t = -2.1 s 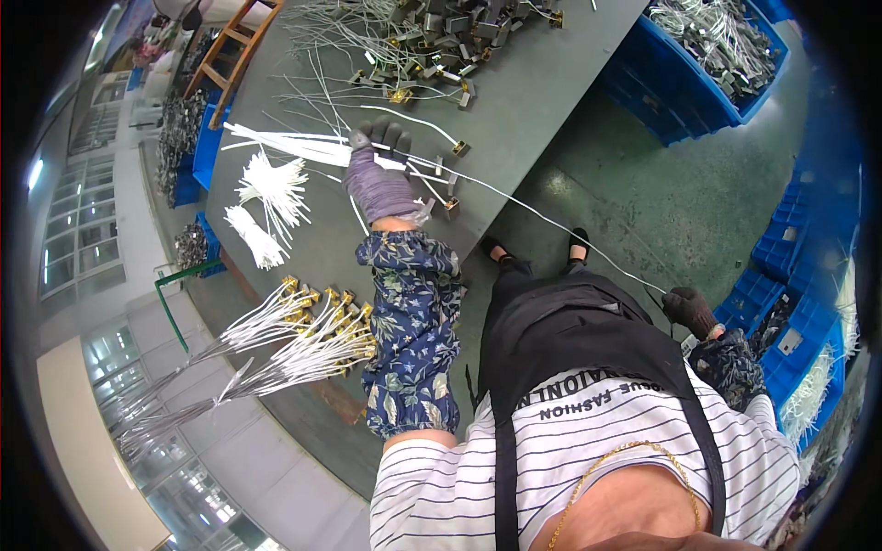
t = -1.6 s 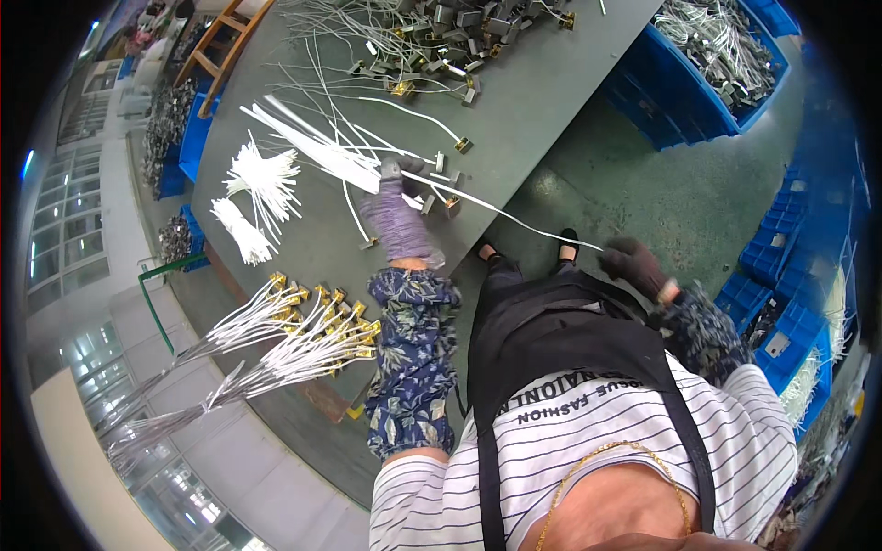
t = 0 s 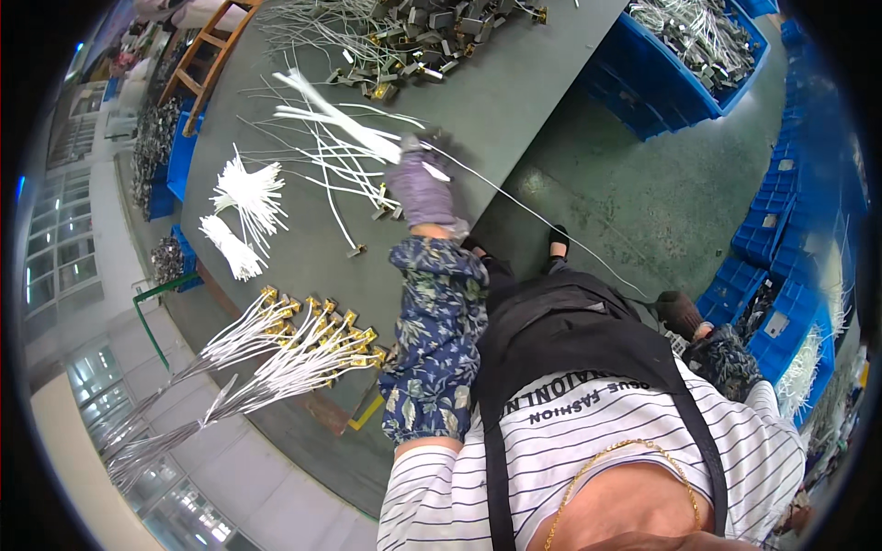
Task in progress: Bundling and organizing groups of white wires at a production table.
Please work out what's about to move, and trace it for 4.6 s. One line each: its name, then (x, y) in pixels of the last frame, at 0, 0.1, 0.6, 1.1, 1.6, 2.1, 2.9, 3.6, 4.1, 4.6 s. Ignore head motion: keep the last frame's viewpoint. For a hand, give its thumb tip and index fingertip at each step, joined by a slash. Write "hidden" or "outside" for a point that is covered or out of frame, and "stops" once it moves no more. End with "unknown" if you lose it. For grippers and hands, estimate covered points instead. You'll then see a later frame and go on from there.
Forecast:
bunch of white sleeves: (356, 129) (335, 134) (381, 158) (332, 172) (409, 143) (337, 191) (404, 138) (246, 171) (224, 180) (334, 144)
wire with metal connector: (517, 201) (510, 203) (501, 208) (470, 213) (363, 170) hidden hidden hidden hidden hidden
wire with metal connector: hidden hidden hidden hidden hidden hidden (487, 205) (472, 212) (470, 219) (454, 187)
left hand: (417, 139)/(429, 142) (390, 132)/(404, 132) (429, 165)/(438, 161) (405, 188)/(408, 185) (422, 189)/(420, 199) (373, 184)/(391, 185) (426, 155)/(440, 160) (281, 160)/(296, 149) (263, 167)/(278, 161) (409, 161)/(426, 162)
right hand: (648, 317)/(649, 312) (649, 311)/(652, 313) (635, 293)/(639, 299) (626, 289)/(631, 292) (506, 220)/(505, 201) (442, 149)/(439, 141) (571, 268)/(572, 266) (628, 291)/(628, 293) (632, 290)/(632, 290) (588, 249)/(587, 252)

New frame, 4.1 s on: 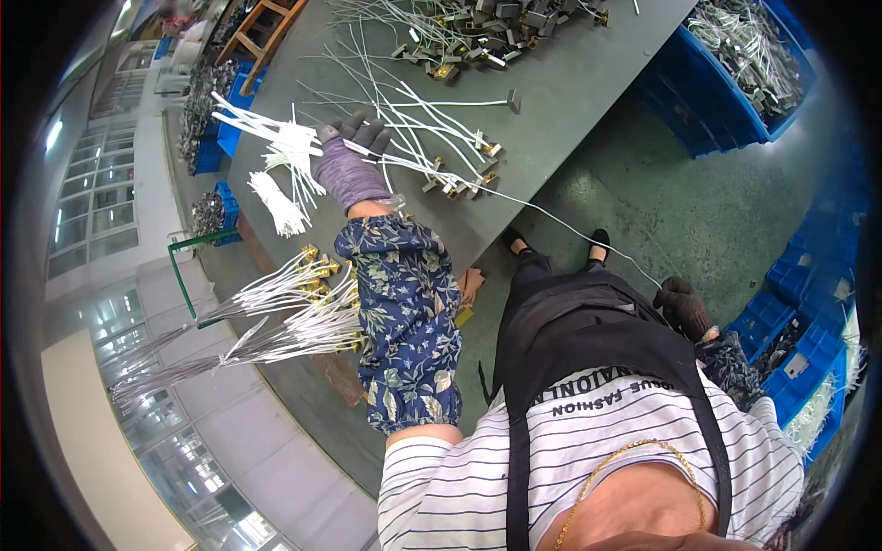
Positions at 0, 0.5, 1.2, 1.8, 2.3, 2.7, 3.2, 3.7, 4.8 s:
bunch of white sleeves: (283, 132) (394, 112) (360, 140) (344, 138) (361, 126) (374, 135) (418, 64) (426, 57) (480, 78)
wire with metal connector: (517, 200) (505, 168) (426, 122) hidden hidden hidden hidden hidden hidden
wire with metal connector: hidden hidden hidden hidden hidden (465, 44) (470, 57) (552, 147) (560, 158)
left hand: (322, 125)/(338, 122) (464, 137)/(481, 140) (396, 160)/(411, 171) (383, 154)/(400, 163) (405, 143)/(422, 154) (420, 140)/(442, 144) (447, 66)/(466, 57) (450, 57)/(468, 57) (504, 119)/(508, 123)
right hand: (663, 298)/(663, 297) (626, 248)/(625, 251) (478, 156)/(482, 145) (485, 94)/(481, 83) (476, 75)/(484, 47) (493, 79)/(502, 69) (518, 95)/(514, 78) (652, 281)/(652, 286) (655, 271)/(652, 278)

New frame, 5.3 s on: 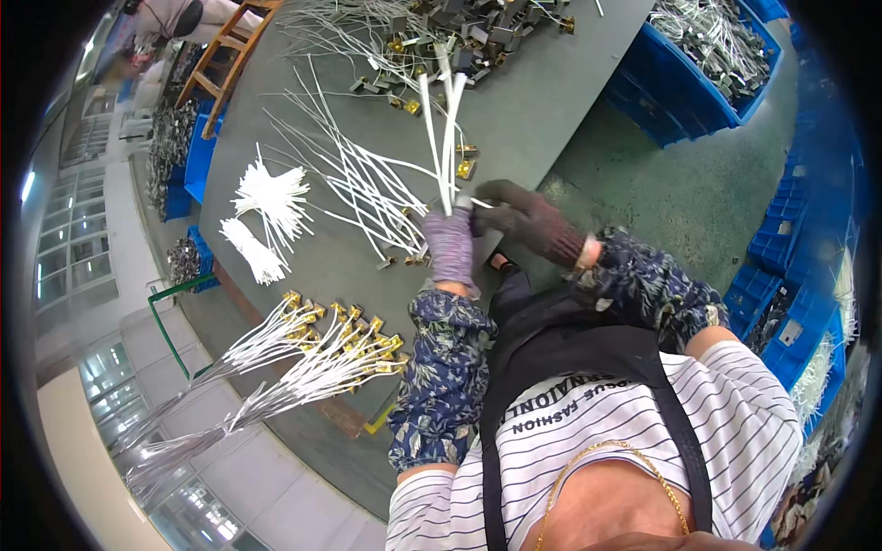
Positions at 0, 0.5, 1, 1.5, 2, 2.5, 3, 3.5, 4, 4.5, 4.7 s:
bunch of white sleeves: (445, 145) (326, 211) (395, 157) (416, 119) (453, 101) (407, 113) (332, 126) (489, 119) (395, 156) (328, 195) (324, 199)
wire with metal connector: (407, 164) (386, 175) hidden hidden hidden hidden hidden hidden hidden hidden hidden
wire with metal connector: hidden (407, 108) (427, 99) (467, 103) (462, 104) (506, 162) (512, 196) (538, 177) (437, 202) (415, 182) (415, 182)
wire with metal connector: hidden hidden hidden hidden hidden hidden hidden hidden hidden (410, 84) (433, 87)
left hand: (452, 189)/(448, 206) (363, 206)/(388, 203) (424, 169)/(444, 163) (465, 139)/(477, 142) (477, 158)/(480, 169) (466, 117)/(474, 111) (383, 122)/(398, 118) (536, 169)/(524, 171) (430, 195)/(435, 206) (377, 216)/(391, 217) (370, 214)/(387, 211)
right hand: (495, 217)/(491, 204) (434, 138)/(443, 135) (462, 130)/(467, 132) (528, 172)/(534, 170) (508, 147)/(515, 149) (591, 275)/(595, 273) (655, 321)/(654, 323) (647, 307)/(645, 306) (531, 226)/(525, 215) (450, 113)/(455, 103) (475, 126)/(480, 124)

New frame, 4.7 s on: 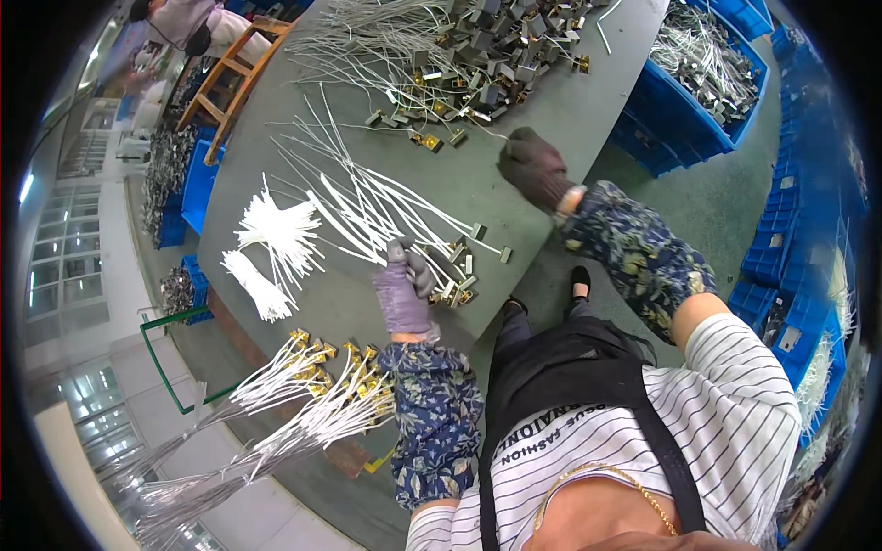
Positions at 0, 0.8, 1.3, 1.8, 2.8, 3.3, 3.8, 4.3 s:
bunch of white sleeves: (351, 227) (450, 168) (322, 172) (434, 162) (441, 216) (463, 212) (355, 215) (387, 218)
wire with metal connector: (462, 120) (547, 236) (533, 245) (521, 224) (468, 245) (484, 240) (422, 205) hidden
left hand: (401, 245)/(415, 243) (502, 189)/(515, 190) (374, 161)/(387, 152) (501, 219)/(499, 220) (501, 249)/(511, 256) (509, 241)/(515, 254) (392, 248)/(399, 254) (437, 222)/(454, 217)
right hand: (502, 161)/(507, 158) (655, 348)/(651, 338) (663, 338)/(660, 339) (648, 324)/(651, 323) (558, 284)/(537, 271) (556, 291)/(545, 254) (482, 236)/(486, 205) (510, 178)/(508, 171)

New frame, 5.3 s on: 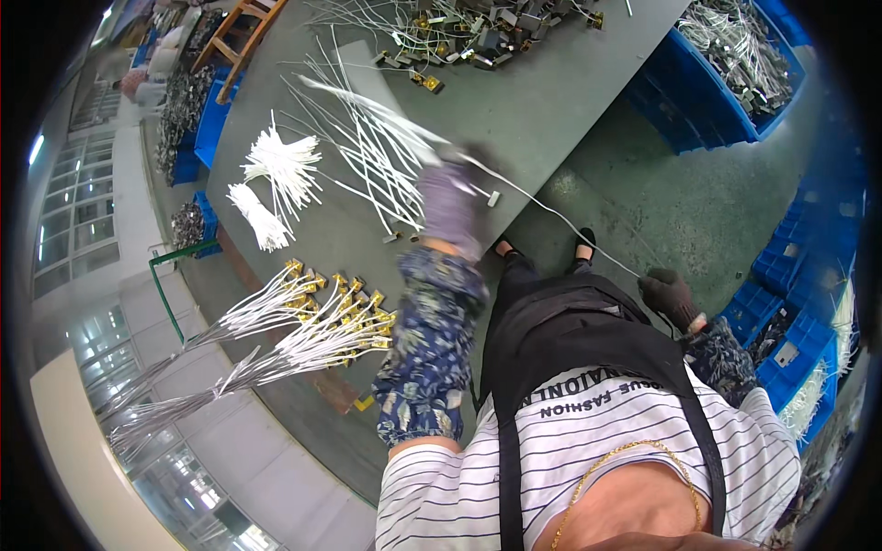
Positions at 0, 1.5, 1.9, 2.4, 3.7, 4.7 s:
bunch of white sleeves: (397, 127) (349, 141) (294, 147) (337, 174) (477, 109) hidden
wire with metal connector: hidden (512, 192) (512, 195) (479, 187) hidden hidden
wire with metal connector: hidden hidden hidden hidden (540, 181) (497, 162)
left hand: (435, 147)/(449, 149) (398, 133)/(416, 129) (332, 128)/(346, 122) (413, 165)/(424, 163) (511, 144)/(522, 144) (526, 172)/(538, 181)
right hand: (644, 279)/(644, 287) (642, 294)/(647, 302) (653, 295)/(655, 298) (612, 263)/(613, 263) (629, 280)/(625, 278) (640, 289)/(644, 296)

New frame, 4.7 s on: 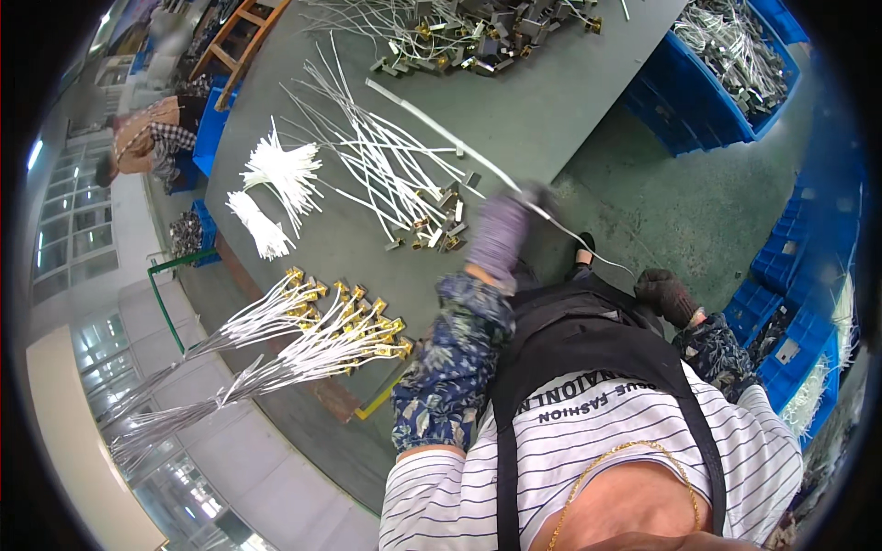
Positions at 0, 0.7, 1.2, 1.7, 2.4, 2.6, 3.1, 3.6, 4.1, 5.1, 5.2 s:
bunch of white sleeves: hidden hidden hidden (315, 179) (284, 236) (324, 198) (296, 207) (428, 110) (337, 78) (347, 110) (340, 119)
wire with metal connector: (496, 171) (409, 104) (409, 104) (409, 104) (409, 104) (409, 104) (409, 104) hidden hidden hidden hidden
wire with metal connector: hidden hidden hidden hidden hidden hidden (455, 44) (470, 108) (540, 163) (494, 175) (478, 173)
left hand: (526, 180)/(538, 189) (292, 197)/(288, 208) (285, 187)/(278, 199) (308, 189)/(325, 190) (338, 208)/(335, 207) (373, 216)/(361, 221) (342, 206)/(355, 208) (465, 117)/(487, 125) (412, 73)/(423, 72) (429, 127)/(443, 134) (406, 131)/(411, 135)
right hand: (641, 292)/(645, 298) (521, 178)/(524, 172) (534, 169)/(536, 171) (541, 176)/(541, 175) (533, 171)/(534, 171) (525, 172)/(524, 171) (502, 62)/(503, 35) (546, 233)/(548, 215) (668, 305)/(665, 309) (630, 275)/(624, 271) (602, 241)/(590, 237)

